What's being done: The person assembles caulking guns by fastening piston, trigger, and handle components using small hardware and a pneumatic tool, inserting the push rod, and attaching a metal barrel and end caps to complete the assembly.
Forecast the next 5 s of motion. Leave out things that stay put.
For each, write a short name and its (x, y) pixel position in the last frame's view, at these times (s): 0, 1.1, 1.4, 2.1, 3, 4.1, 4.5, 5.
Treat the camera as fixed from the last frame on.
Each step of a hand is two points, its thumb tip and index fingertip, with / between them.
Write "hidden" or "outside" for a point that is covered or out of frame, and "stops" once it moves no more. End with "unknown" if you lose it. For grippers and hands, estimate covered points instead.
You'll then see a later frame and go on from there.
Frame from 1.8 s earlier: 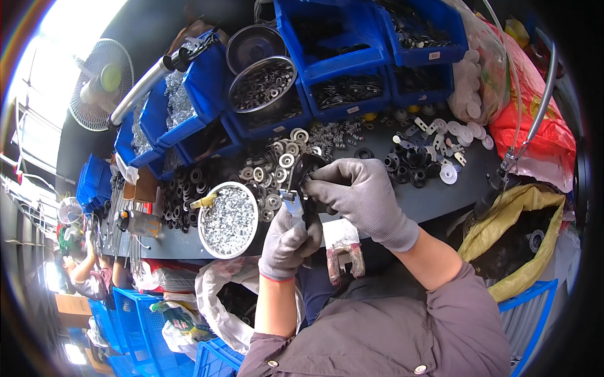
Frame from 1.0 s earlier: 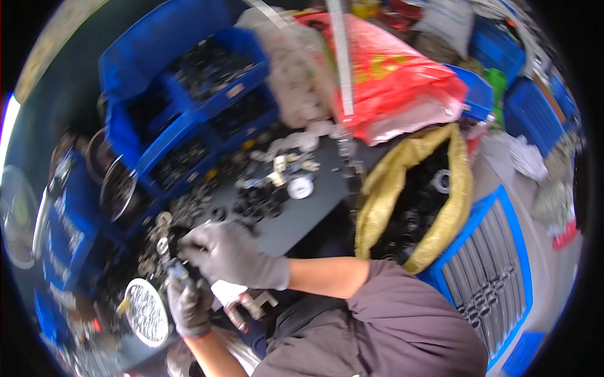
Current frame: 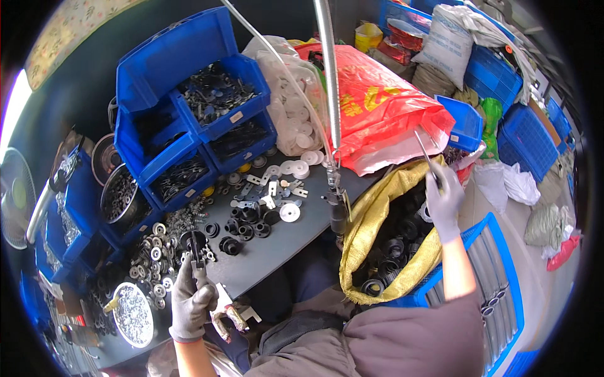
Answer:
black caulking gun frame with handle: (195, 256) (155, 340) (177, 343) (185, 330) (208, 316) (211, 312) (206, 313) (214, 309)
steel push rod: (428, 158) (224, 291) (245, 295) (273, 283) (165, 317) (160, 297) (151, 282) (166, 275)
left hand: (210, 287)/(191, 250) (147, 369)/(168, 328) (162, 372)/(189, 333) (162, 345)/(203, 332) (192, 337)/(224, 327) (195, 335)/(218, 331) (178, 336)/(221, 323) (190, 335)/(228, 327)
right hand: (433, 170)/(434, 162) (262, 284)/(234, 284) (272, 286)/(242, 290) (291, 281)/(266, 278) (215, 324)/(201, 294) (222, 324)/(209, 308) (223, 321)/(210, 303) (228, 317)/(213, 299)

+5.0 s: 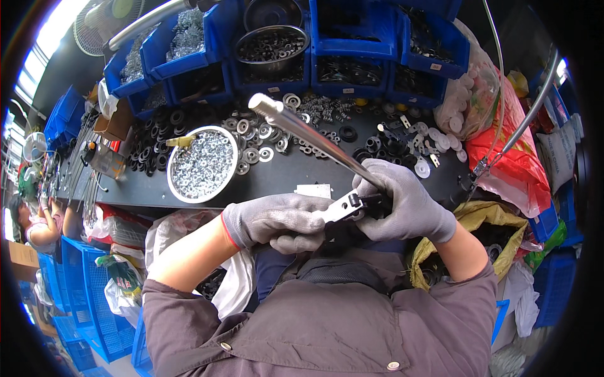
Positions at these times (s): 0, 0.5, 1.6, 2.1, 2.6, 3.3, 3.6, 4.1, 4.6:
black caulking gun frame with handle: (357, 206) (279, 159) (295, 216) (300, 201) (292, 198) (288, 200) (311, 223) (305, 225) (275, 103)
steel push rod: (321, 142) (388, 153) (390, 218) (380, 217) (366, 217) (367, 218) (333, 214) (257, 211) (221, 10)
left hand: (324, 221)/(344, 233) (234, 179)/(278, 184) (249, 223)/(297, 233) (261, 202)/(307, 215) (256, 192)/(303, 206) (254, 192)/(299, 210) (281, 219)/(313, 229) (263, 239)/(307, 234) (281, 134)/(259, 83)
right hand: (360, 222)/(360, 197) (422, 200)/(413, 200) (397, 225)/(386, 222) (387, 228)/(377, 208) (377, 228)/(370, 207) (375, 224)/(364, 210) (360, 231)/(349, 226) (346, 217)/(341, 210) (320, 137)/(304, 143)

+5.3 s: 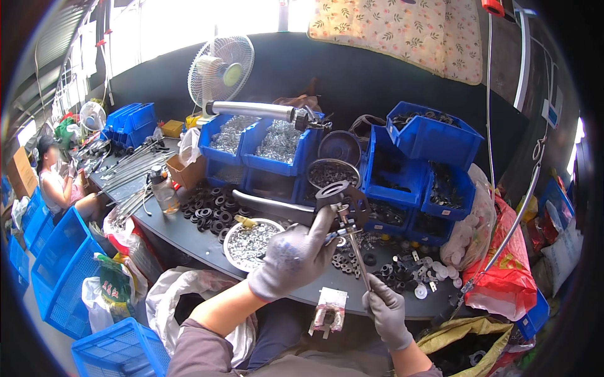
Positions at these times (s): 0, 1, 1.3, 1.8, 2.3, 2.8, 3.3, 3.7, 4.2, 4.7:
black caulking gun frame with handle: (338, 212) (354, 238) (363, 239) (364, 231) (363, 226) (365, 227) (367, 235) (364, 260) (307, 339) (316, 336)
steel push rod: (362, 269) (378, 298) (380, 297) (378, 291) (379, 285) (379, 287) (382, 294) (382, 296) (313, 336) hidden
left hand: (332, 242)/(327, 200) (340, 265)/(338, 219) (346, 270)/(344, 221) (347, 263)/(348, 215) (348, 258)/(350, 210) (346, 261)/(350, 214) (349, 273)/(350, 221) (341, 326)/(355, 265) (310, 364)/(322, 353) (306, 356)/(312, 354)
right hand: (372, 294)/(366, 276) (382, 302)/(374, 283) (387, 307)/(365, 299) (386, 302)/(365, 294) (385, 296)/(367, 287) (381, 297)/(372, 281) (391, 306)/(369, 298) (375, 308)/(370, 302) (320, 343)/(324, 345) (370, 350)/(369, 344)

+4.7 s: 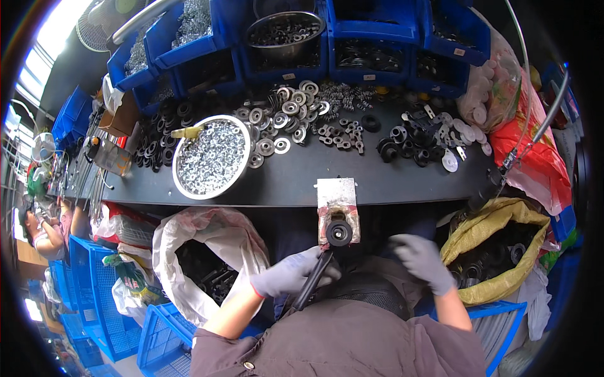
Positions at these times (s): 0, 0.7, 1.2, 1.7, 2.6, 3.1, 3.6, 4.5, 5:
black plastic end cap: hidden hidden (502, 260) (473, 232) (385, 188) (384, 184) stops
left hand: (327, 280)/(335, 274) (357, 210)/(359, 202) (335, 193)/(334, 188) (337, 198)/(333, 188) (351, 114)/(348, 106) (340, 107)/(346, 97) (332, 158)/(334, 136) (345, 143)/(349, 122) (323, 169)/(326, 149)
right hand: (403, 249)/(400, 239) (480, 253)/(490, 250) (512, 258)/(509, 249) (474, 235)/(482, 213) (370, 202)/(388, 185) (370, 194)/(386, 183) (373, 192)/(388, 183) stops

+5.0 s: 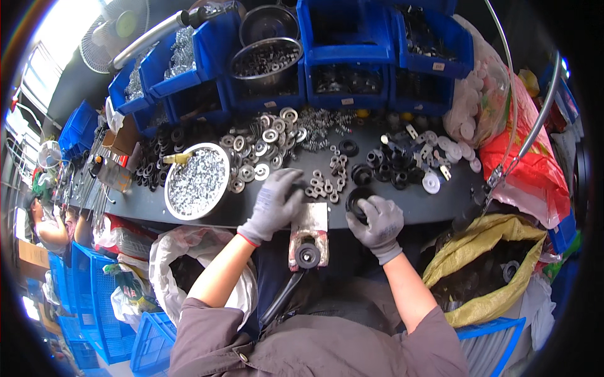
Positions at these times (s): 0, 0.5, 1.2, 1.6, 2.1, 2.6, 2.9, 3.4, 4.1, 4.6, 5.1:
black plastic end cap: (361, 203) (362, 186) (365, 195) (366, 196) (368, 196) (370, 200) (367, 200) (367, 200) (365, 200) (360, 203) (366, 198)
black piston ring: (348, 148) (348, 148) (348, 148) (348, 148) (348, 148) (348, 148) (348, 148) (348, 148) (348, 148) (350, 149) (306, 233)
left hand: (299, 193)/(301, 173) (291, 183)/(286, 171) (286, 198)/(287, 182) (314, 269)/(315, 234) (317, 266)/(314, 233) (321, 270)/(316, 238) (317, 274)/(313, 238) (309, 264)/(313, 253) (302, 246)/(300, 213) (349, 156)/(344, 142) (305, 247)/(307, 204)
right hand: (349, 213)/(362, 203) (351, 197)/(363, 193) (355, 204)/(365, 197) (355, 206)/(366, 197) (359, 207)/(367, 196) (361, 212)/(370, 197) (358, 212)/(367, 199) (357, 212)/(367, 200) (357, 215)/(365, 202) (351, 216)/(359, 203) (361, 212)/(373, 193)

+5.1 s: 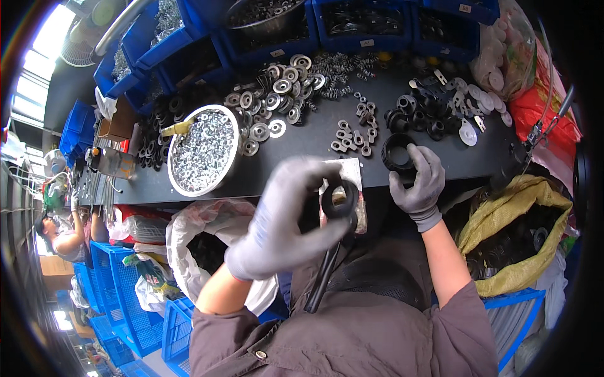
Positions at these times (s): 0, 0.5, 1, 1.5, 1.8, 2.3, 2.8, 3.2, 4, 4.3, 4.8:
black caulking gun frame with handle: (335, 243) (339, 231) stops
black plastic end cap: (399, 153) (403, 151) (407, 151) (433, 129) (427, 135) (417, 145) (418, 148) (419, 148) (419, 140) (414, 135) (417, 134)
black piston ring: (340, 199) (342, 220) (343, 216) (340, 220) stops
bunch of silver springs: hidden hidden hidden hidden hidden hidden hidden (143, 36) (236, 56) (325, 131) (318, 129)
left hand: (339, 216)/(339, 163) (347, 236)/(343, 194) (354, 235)/(343, 189) (318, 140)/(309, 119) (337, 136)/(335, 110) (176, 37)/(159, 35) (183, 37)/(173, 30) (151, 37)/(142, 29) (242, 67)/(239, 41) (322, 135)/(327, 116) (315, 142)/(312, 126)
right hand: (393, 169)/(408, 147) (403, 170)/(404, 161) (411, 170)/(412, 161) (436, 148)/(439, 141) (426, 155)/(431, 146) (417, 162)/(422, 153) (416, 169)/(419, 159) (416, 166)/(420, 157) (413, 157)/(419, 148) (407, 153)/(414, 145) (408, 154)/(415, 146)

